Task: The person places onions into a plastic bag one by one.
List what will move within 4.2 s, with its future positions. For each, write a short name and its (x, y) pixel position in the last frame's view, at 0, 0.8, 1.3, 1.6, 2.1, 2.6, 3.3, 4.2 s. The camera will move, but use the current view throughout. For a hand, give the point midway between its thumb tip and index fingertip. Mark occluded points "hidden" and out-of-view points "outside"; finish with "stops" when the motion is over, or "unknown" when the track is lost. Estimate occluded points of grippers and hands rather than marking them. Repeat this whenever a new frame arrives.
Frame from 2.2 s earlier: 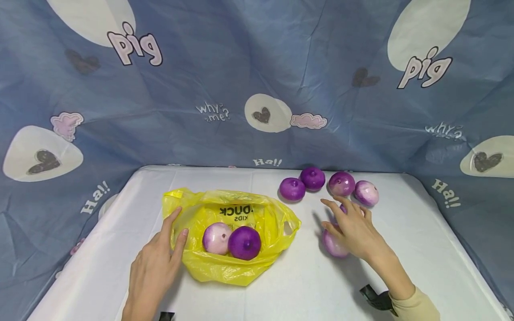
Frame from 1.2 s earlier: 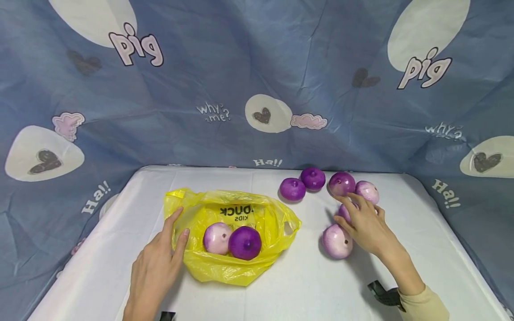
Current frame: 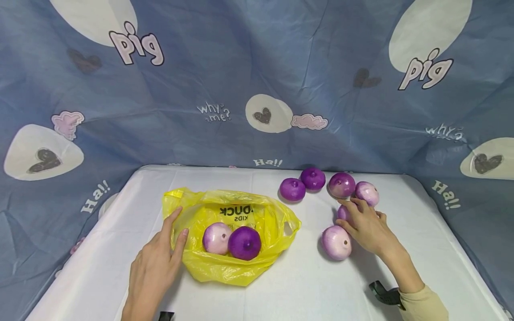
purple and white onion: (348, 214) (348, 213) (346, 213) (342, 213) (339, 212) (336, 211) (327, 211) (304, 213)
pale purple onion: (337, 243) (337, 243) (337, 243) (337, 243) (331, 246) (325, 243) stops
right hand: (332, 210) (332, 211) (330, 210) (326, 210) (322, 211) (320, 210) (311, 212) (289, 214)

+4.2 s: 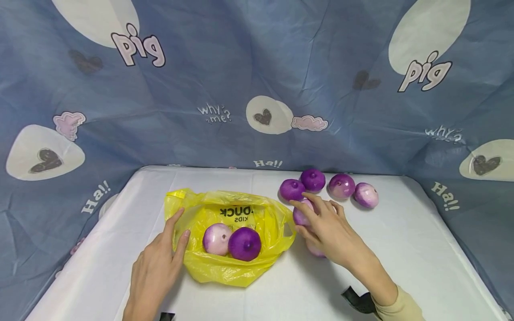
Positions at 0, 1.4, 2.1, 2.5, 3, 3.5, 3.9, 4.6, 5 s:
purple and white onion: (304, 214) (276, 219) (266, 218) (261, 214) (257, 214) (244, 216) stops
right hand: (289, 215) (259, 222) (249, 218) (244, 215) (240, 215) (239, 215) (241, 215) (249, 218) (256, 219)

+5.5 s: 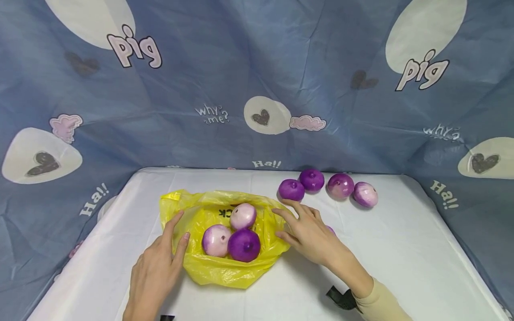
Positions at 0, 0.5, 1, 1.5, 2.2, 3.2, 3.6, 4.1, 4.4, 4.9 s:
pale purple onion: (328, 233) (328, 233) (328, 233) (328, 233) (328, 233) (319, 243) (319, 241) (320, 234) (320, 231) (316, 224)
right hand: (269, 222) (276, 223) (285, 224) (292, 228) (296, 237) (296, 245) (298, 243) (300, 233) (299, 229) (296, 222)

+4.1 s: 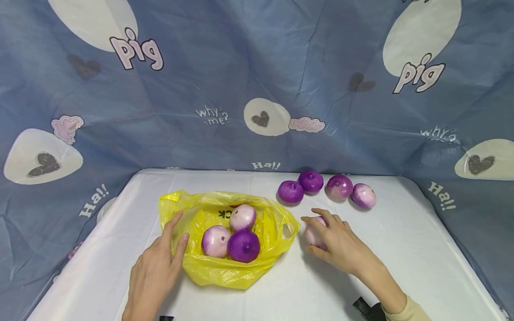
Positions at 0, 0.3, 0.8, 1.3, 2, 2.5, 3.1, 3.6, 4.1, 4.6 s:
pale purple onion: (320, 233) (319, 230) (316, 223) (305, 216) (289, 216) (278, 217) (266, 219) (264, 221) (266, 223) (269, 223)
right hand: (299, 233) (299, 229) (296, 223) (286, 216) (269, 219) (258, 221) (247, 222) (245, 224) (245, 223) (250, 221)

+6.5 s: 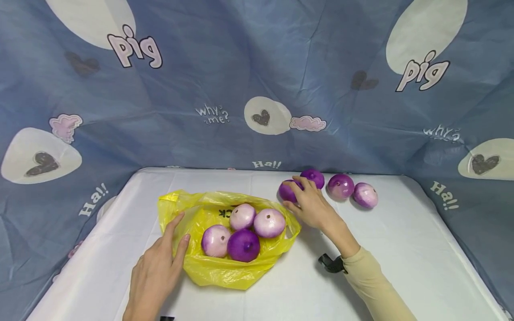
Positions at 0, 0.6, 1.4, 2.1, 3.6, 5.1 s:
dark purple onion: (291, 192) (291, 191) (291, 192) (289, 191) (265, 189) (222, 208)
right hand: (279, 193) (279, 192) (276, 192) (276, 192) (251, 193) (209, 214)

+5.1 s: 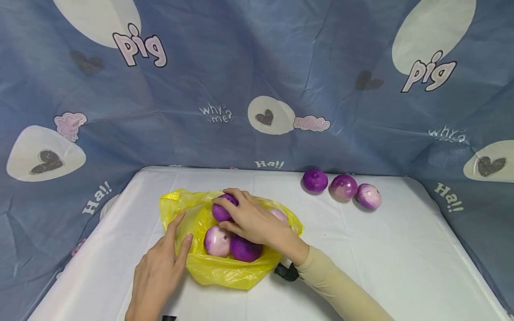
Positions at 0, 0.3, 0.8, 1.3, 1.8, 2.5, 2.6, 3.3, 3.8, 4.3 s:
right hand: (211, 214) (209, 214) (209, 213) (211, 214) (218, 212) (238, 205) (241, 204) (260, 194) (271, 191) (282, 185)

